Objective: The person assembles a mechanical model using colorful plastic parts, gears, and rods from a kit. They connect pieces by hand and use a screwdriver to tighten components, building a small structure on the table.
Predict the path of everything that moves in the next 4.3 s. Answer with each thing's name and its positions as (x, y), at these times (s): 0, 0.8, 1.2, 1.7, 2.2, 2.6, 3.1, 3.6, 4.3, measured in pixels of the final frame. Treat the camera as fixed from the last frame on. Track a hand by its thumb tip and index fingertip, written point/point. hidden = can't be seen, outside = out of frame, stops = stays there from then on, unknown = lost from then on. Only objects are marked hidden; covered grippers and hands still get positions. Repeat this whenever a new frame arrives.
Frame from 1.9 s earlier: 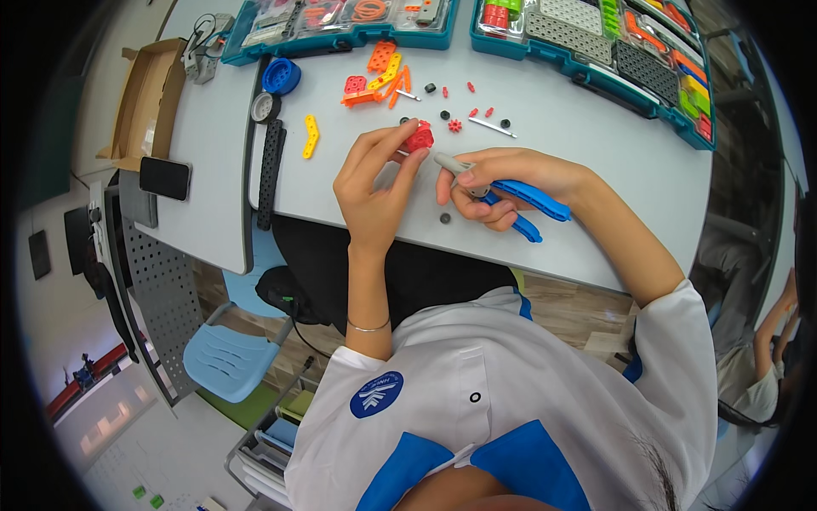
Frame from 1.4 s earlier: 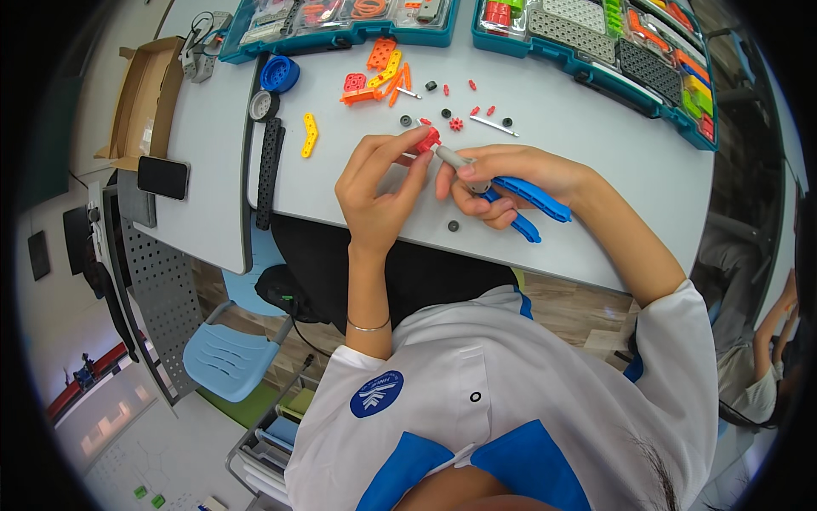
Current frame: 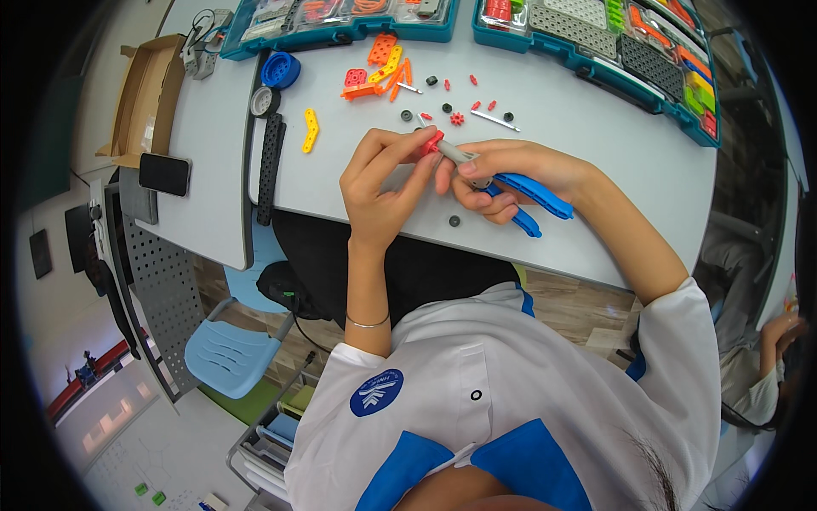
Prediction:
red square plate: (431, 142) (429, 141) (431, 148) (425, 150) (368, 136) (393, 161) (375, 158) (389, 148) hidden
small red pin: hidden hidden hidden hidden (429, 165) (431, 154) (437, 135) (444, 117) (444, 117)
left hand: (427, 154)/(427, 127) (427, 152)/(422, 125) (432, 161)/(426, 128) (432, 163)/(431, 129) (389, 144)/(386, 125) (384, 138)/(406, 153) (417, 137)/(410, 136) (419, 117)/(416, 99) (424, 155)/(437, 95)
right hand: (460, 167)/(448, 193) (459, 171)/(445, 199) (458, 186)/(445, 198) (465, 212)/(455, 202) (466, 223)/(456, 212) (474, 217)/(459, 208) (462, 205)/(455, 213) (462, 203)/(455, 215) (465, 194)/(459, 212)

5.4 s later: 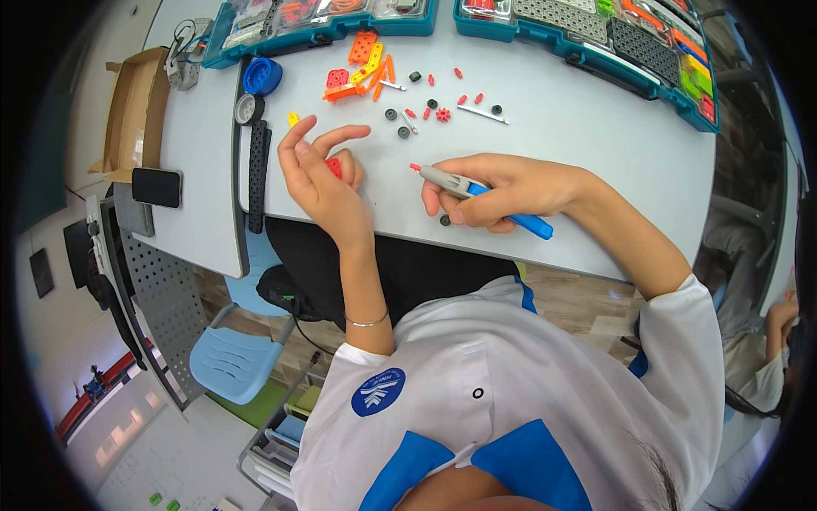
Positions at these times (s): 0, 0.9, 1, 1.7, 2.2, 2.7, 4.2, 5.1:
red square plate: (333, 167) (313, 135) stops
orange perforated plate: (342, 92) (342, 92) (342, 92) (342, 92) (329, 119) (258, 128) (274, 130) (274, 130)
orange perforated plate: (363, 47) (363, 47) (363, 47) (363, 47) (363, 47) (363, 47) (254, 121) (263, 131)
small red pin: (415, 167) (414, 161) (417, 163) (419, 108) stops
left hand: (300, 139)/(316, 117) (407, 167)/(413, 144) (408, 165)/(412, 142) (401, 109)/(393, 89) (350, 103)/(337, 91) (247, 118)/(243, 117) (279, 118)/(270, 118) (320, 139)/(304, 130)
right hand: (462, 224)/(436, 217) (464, 215)/(443, 214) (457, 216)/(444, 215) (461, 212)/(448, 217) (458, 209)/(445, 215) (452, 203)/(441, 211) unknown

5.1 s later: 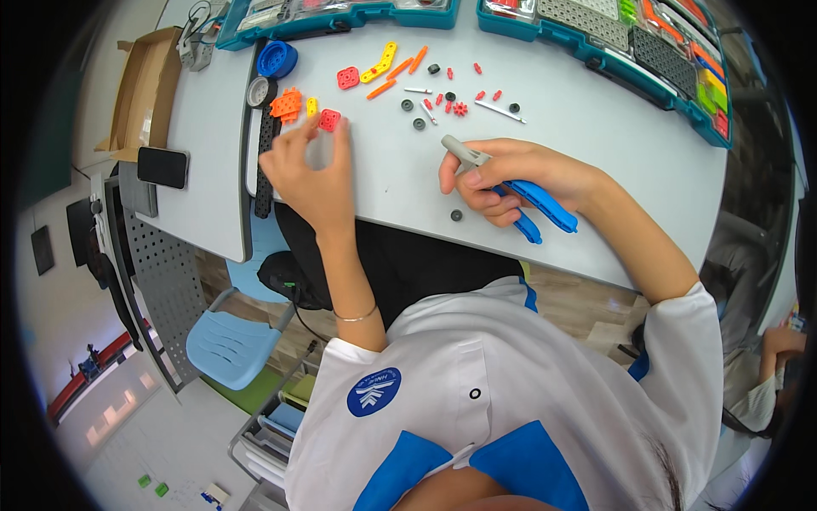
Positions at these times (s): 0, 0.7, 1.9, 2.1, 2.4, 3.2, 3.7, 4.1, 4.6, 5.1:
blue-handled pliers: (502, 181) (498, 176) (498, 178) (498, 178) (498, 168) (502, 161) stops
red square plate: (329, 120) (347, 74) (318, 83) stops
yellow bent beam: (383, 64) (383, 64) (363, 70) (396, 75) (454, 89) (457, 91) (461, 94) (459, 99) (313, 101) (306, 112)
left hand: (333, 120)/(317, 111) (358, 73)/(343, 58) (366, 82)/(358, 71) (399, 95)/(390, 78) (441, 107)/(442, 84) (438, 111)/(437, 91) (441, 116)/(442, 95) (438, 117)/(439, 97) (314, 128)/(304, 119) (305, 135)/(298, 126)
right hand: (464, 177)/(453, 190) (464, 172)/(450, 187) (463, 173)/(450, 187) (462, 173)/(449, 187) (463, 157)/(453, 172) (468, 148)/(447, 158) (466, 153)/(451, 166) (466, 165)/(455, 166) (467, 165)/(458, 169) (468, 167)/(454, 174)

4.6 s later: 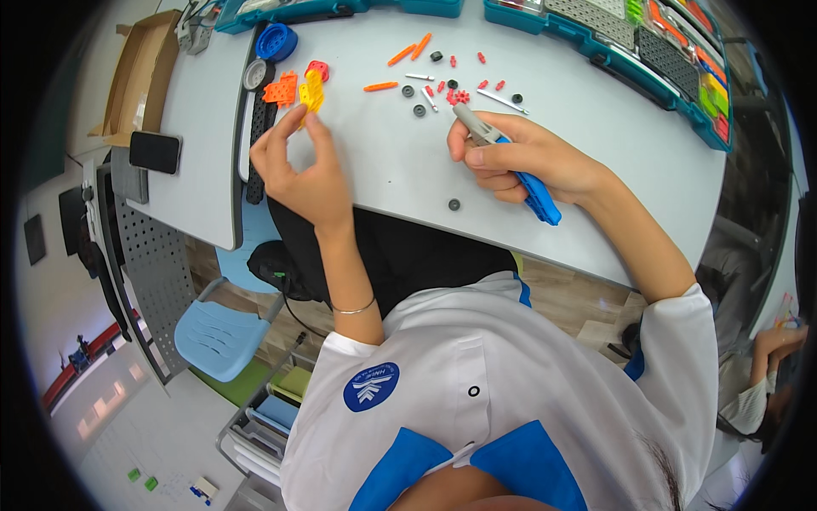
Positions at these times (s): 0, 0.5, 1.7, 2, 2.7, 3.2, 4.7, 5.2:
blue-handled pliers: (509, 155) (508, 158) (525, 232) (507, 187) (548, 111) (557, 98) (561, 79) (554, 81)
yellow bent beam: (313, 89) (304, 101) (308, 109) stops
small grey bushing: (454, 204) (454, 204) (454, 204) (435, 186) (423, 164) hidden hidden hidden
left hand: (311, 118)/(301, 108) (301, 125)/(295, 116) (426, 105)/(425, 93) (417, 102)/(420, 84) (463, 157)/(374, 67) (503, 115)/(463, 23) (451, 31)/(449, 10) (410, 26)/(406, 24)
right hand: (470, 160)/(459, 163) (471, 162)/(455, 168) (489, 253)/(487, 258) (479, 181)/(458, 198) (548, 82)/(493, 82) (561, 65)/(519, 59) (556, 45)/(530, 36) (542, 47)/(517, 42)

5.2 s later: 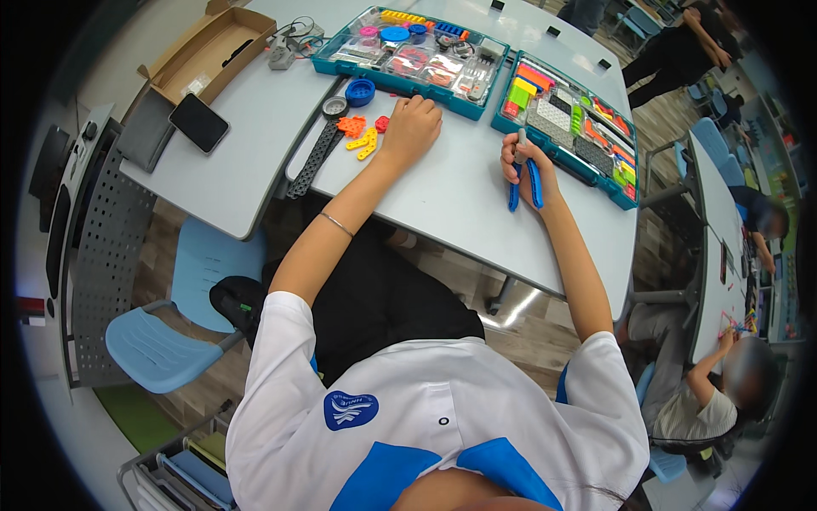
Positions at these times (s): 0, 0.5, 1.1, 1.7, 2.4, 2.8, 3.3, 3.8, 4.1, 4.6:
blue-handled pliers: (525, 165) (537, 95) (491, 46) (491, 61) (483, 58) stops
left hand: (440, 121)/(439, 119) (537, 256)/(538, 245) (544, 310)/(544, 303) (548, 311)/(554, 304) (551, 312)/(555, 307) (553, 313)/(556, 308) (554, 315)/(558, 308) (556, 310)/(558, 305) (557, 311)/(561, 304) (556, 320)/(576, 312)
right hand: (521, 144)/(506, 141) (519, 79)/(524, 76) (485, 29)/(490, 40) (478, 58)/(496, 36) (353, 208)/(331, 208) (376, 140)/(369, 133) (402, 103)/(397, 96) (415, 116)/(409, 111) (415, 127)/(406, 117) (330, 177)/(313, 158)

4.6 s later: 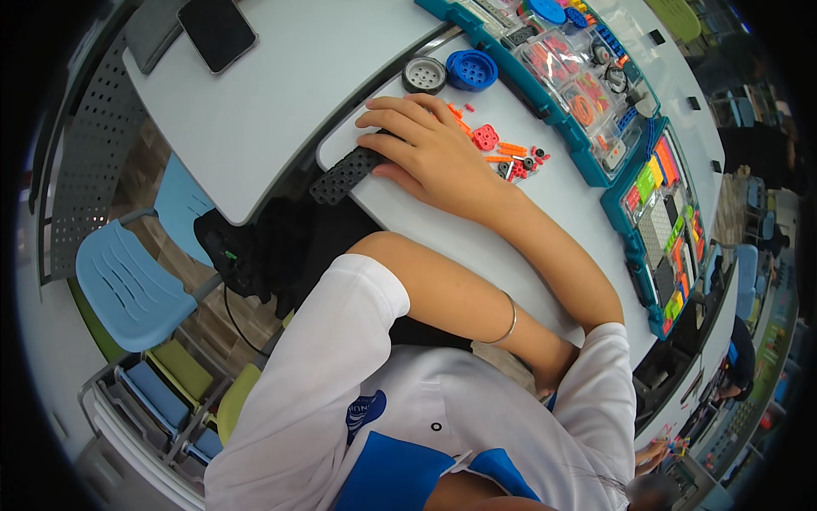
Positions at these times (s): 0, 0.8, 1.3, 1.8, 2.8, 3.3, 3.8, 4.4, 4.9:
orange perforated plate: (457, 116) (494, 175) (494, 175) (494, 175) (497, 172) (451, 129) stops
black perforated strip: (359, 166) (509, 221) stops
right hand: (379, 173)/(363, 141) (508, 239)/(516, 208) (491, 126)/(496, 118) (517, 113)/(520, 109) (496, 195)/(498, 153) (458, 146)/(446, 115) (502, 221)/(504, 189) (501, 182)/(520, 147) (527, 182)/(530, 171)

